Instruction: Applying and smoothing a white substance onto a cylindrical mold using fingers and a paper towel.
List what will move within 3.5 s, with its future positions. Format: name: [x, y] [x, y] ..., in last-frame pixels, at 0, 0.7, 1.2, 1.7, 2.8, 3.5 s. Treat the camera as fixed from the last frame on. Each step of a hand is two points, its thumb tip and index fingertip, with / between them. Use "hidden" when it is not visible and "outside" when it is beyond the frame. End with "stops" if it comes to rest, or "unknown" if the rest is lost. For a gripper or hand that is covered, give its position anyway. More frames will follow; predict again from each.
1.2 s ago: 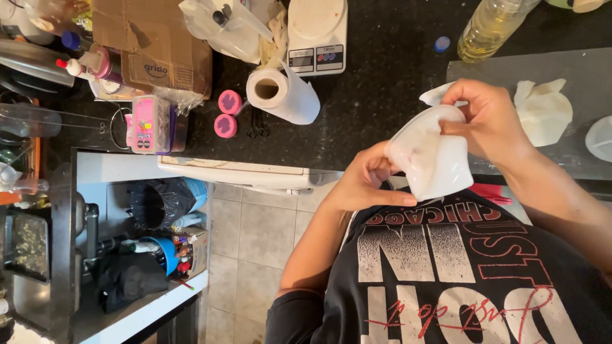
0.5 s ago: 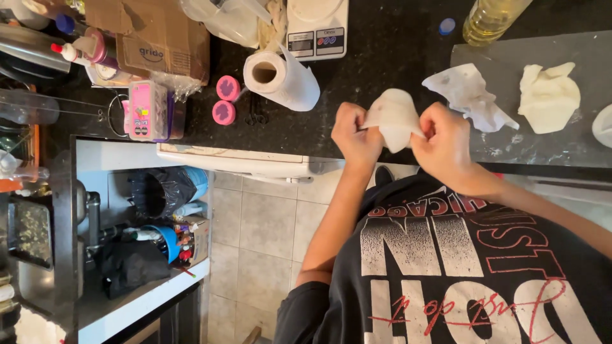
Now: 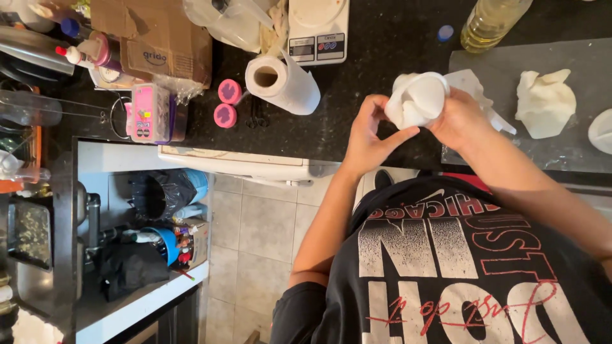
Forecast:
white cylindrical silicone mold: [417, 100] [394, 93] [405, 86] [428, 100] outside outside
round translucent white silicone mold: [601, 131] [601, 131] [601, 131] [601, 131] outside [450, 119]
left hand: [417, 133]/[393, 110] [371, 118]/[364, 111] [361, 105]/[374, 93] [396, 113]/[402, 104] [435, 131]/[440, 130] [466, 158]/[439, 76]
right hand: [425, 95]/[425, 90] [421, 98]/[428, 86] [416, 88]/[412, 88] [417, 131]/[453, 63] [589, 144]/outside [487, 113]/[451, 103]

